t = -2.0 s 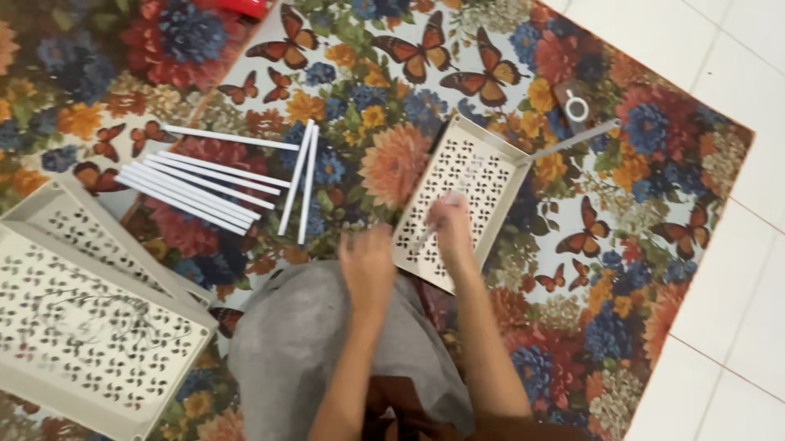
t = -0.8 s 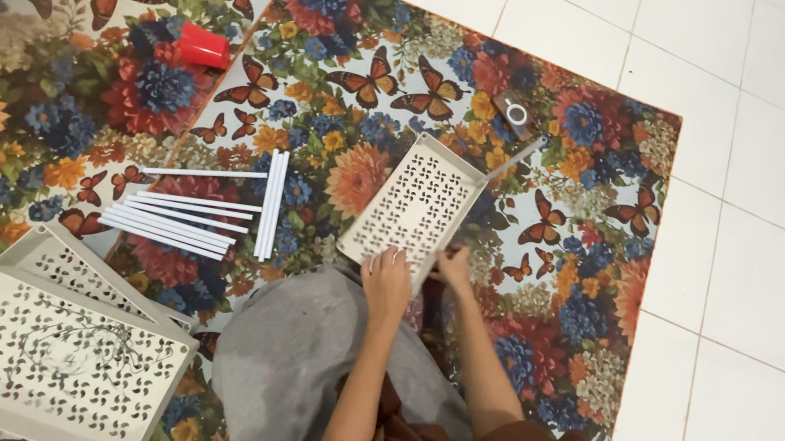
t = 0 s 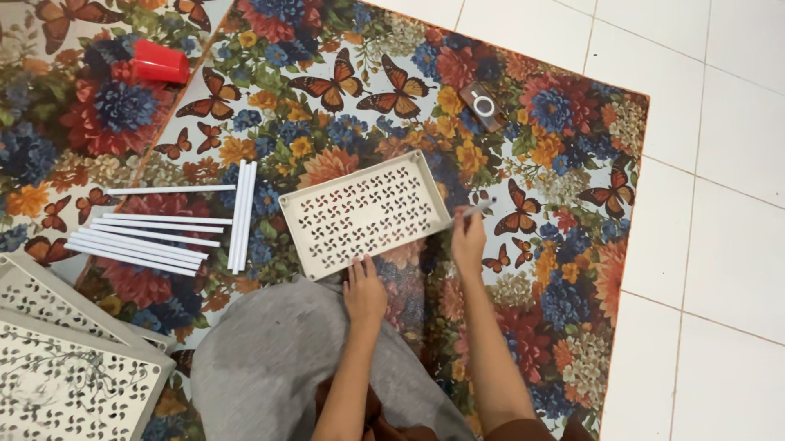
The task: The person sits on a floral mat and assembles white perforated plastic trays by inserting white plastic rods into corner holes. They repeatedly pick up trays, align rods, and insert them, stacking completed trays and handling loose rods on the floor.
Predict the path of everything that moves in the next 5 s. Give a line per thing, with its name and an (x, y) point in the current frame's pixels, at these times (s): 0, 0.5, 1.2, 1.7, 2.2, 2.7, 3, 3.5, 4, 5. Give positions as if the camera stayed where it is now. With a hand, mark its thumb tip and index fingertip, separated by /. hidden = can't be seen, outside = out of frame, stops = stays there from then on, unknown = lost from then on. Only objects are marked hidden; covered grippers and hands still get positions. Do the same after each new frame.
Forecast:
white perforated tray: (364, 214) (380, 213) (380, 205) (384, 214) (386, 213) (373, 212) (348, 174) (302, 122) (287, 122) (287, 122)
white perforated tray with scribbles: (55, 386) (55, 386) (55, 386) (55, 386) (55, 386) (55, 386) (55, 386) (55, 386) (55, 386) (62, 272)
white plastic rod: (472, 211) (420, 297) (453, 286) (279, 198) (236, 210) stops
left hand: (379, 277)/(365, 255) (385, 276)/(354, 243) (385, 274)/(378, 270) (278, 250)/(279, 238) (281, 254)/(276, 239) (374, 269)/(345, 257) (341, 245)/(313, 230) (309, 236)/(286, 217) (97, 394)/(56, 396) (122, 420)/(90, 410)
right hand: (458, 213)/(459, 211) (400, 277)/(399, 295) (417, 261)/(405, 275) (279, 228)/(286, 220) (352, 222)/(348, 213) (443, 249)/(446, 234) (399, 227)/(402, 220) (336, 193)/(339, 181) (185, 315)/(175, 302) (229, 303)/(243, 263)

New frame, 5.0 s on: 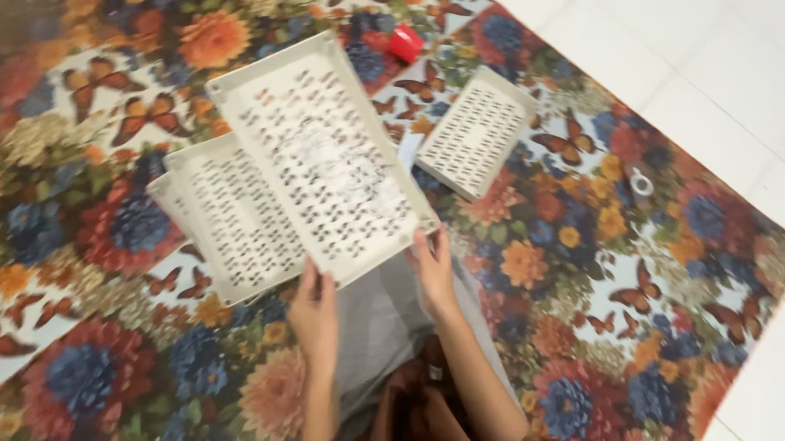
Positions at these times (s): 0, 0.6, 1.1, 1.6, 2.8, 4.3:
white perforated tray with scribbles: (324, 159) (570, 264) (545, 274) (544, 270) (554, 271) (544, 269)
white plastic rod: (422, 178) (422, 178) (422, 178) (422, 178) (411, 179) (529, 228)
left hand: (327, 276)/(306, 258) (541, 301)/(536, 288) (516, 290)/(517, 279) (492, 296)/(502, 276) (381, 229)/(378, 218) (459, 255)/(464, 247)
right hand: (417, 235)/(433, 214) (578, 333)/(622, 339) (565, 325)/(611, 331) (525, 312)/(520, 291) (399, 205)/(410, 198) (492, 241)/(492, 239)

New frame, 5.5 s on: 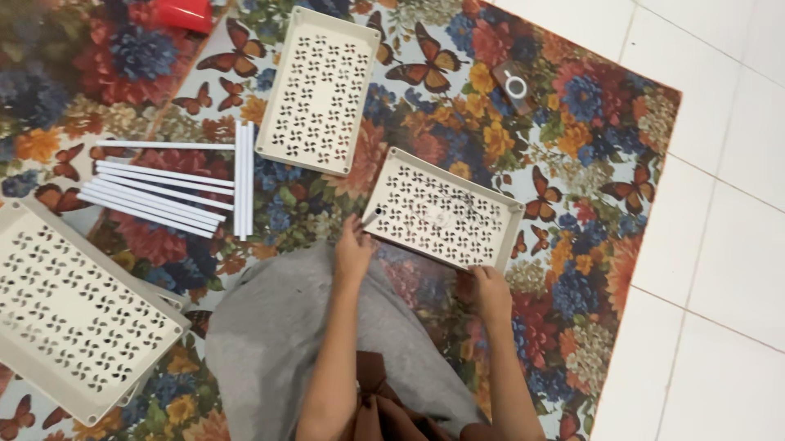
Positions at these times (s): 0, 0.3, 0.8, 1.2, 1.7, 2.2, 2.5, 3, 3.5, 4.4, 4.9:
white perforated tray with scribbles: (443, 214) (441, 199) (440, 200) (444, 188) (452, 186) (452, 186) (452, 186) (446, 185) (446, 184) (443, 190) (442, 193)
white plastic rod: (250, 179) (250, 179) (250, 179) (250, 179) (250, 179) (263, 172) (250, 178) (421, 220) (415, 223) (398, 236) (397, 177)
left hand: (367, 236)/(356, 215) (383, 248)/(369, 225) (411, 262)/(400, 244) (399, 247)/(386, 232) (286, 228)/(282, 230) (265, 249)/(262, 234) (264, 235)/(259, 223) (392, 245)/(387, 236) (381, 243)/(382, 234) (385, 246)/(385, 233) (399, 245)/(372, 212)
right hand: (472, 283)/(470, 269) (454, 268)/(453, 264) (479, 256)/(486, 233) (462, 257)/(479, 237) (355, 226)/(358, 215) (269, 217)/(277, 197) (265, 221)/(270, 205) (403, 225)/(405, 212) (402, 224)/(407, 221) (387, 244)/(385, 236) (427, 255)/(424, 255)

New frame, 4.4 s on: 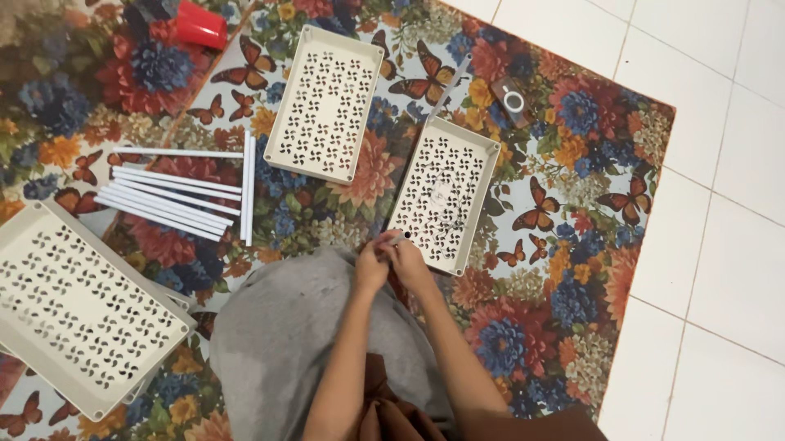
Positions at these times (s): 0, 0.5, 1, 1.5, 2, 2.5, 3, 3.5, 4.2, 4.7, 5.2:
white perforated tray with scribbles: (444, 196) (443, 198) (440, 213) (435, 204) (440, 205) stops
white plastic rod: (399, 239) (398, 181) (397, 114) stops
white plastic rod: (250, 191) (250, 191) (250, 191) (250, 191) (247, 192) (251, 192) (257, 195) (320, 197) (385, 200) (376, 212) (382, 205)
left hand: (387, 251)/(387, 238) (400, 250)/(374, 217) (380, 251)/(372, 239) (361, 233)/(344, 216) (244, 244)/(241, 238) (265, 249)/(245, 244) (263, 248)/(253, 250) (308, 247)/(299, 238) (368, 226)/(359, 215) stops
right hand: (389, 249)/(387, 241) (428, 260)/(426, 261) (459, 255)/(454, 244) (414, 234)/(419, 232) (258, 221)/(266, 207) (254, 225)/(260, 213) (264, 232)/(270, 217) (306, 224)/(302, 214) (396, 175)/(393, 199) (374, 199)/(381, 223) (390, 192)/(393, 216)

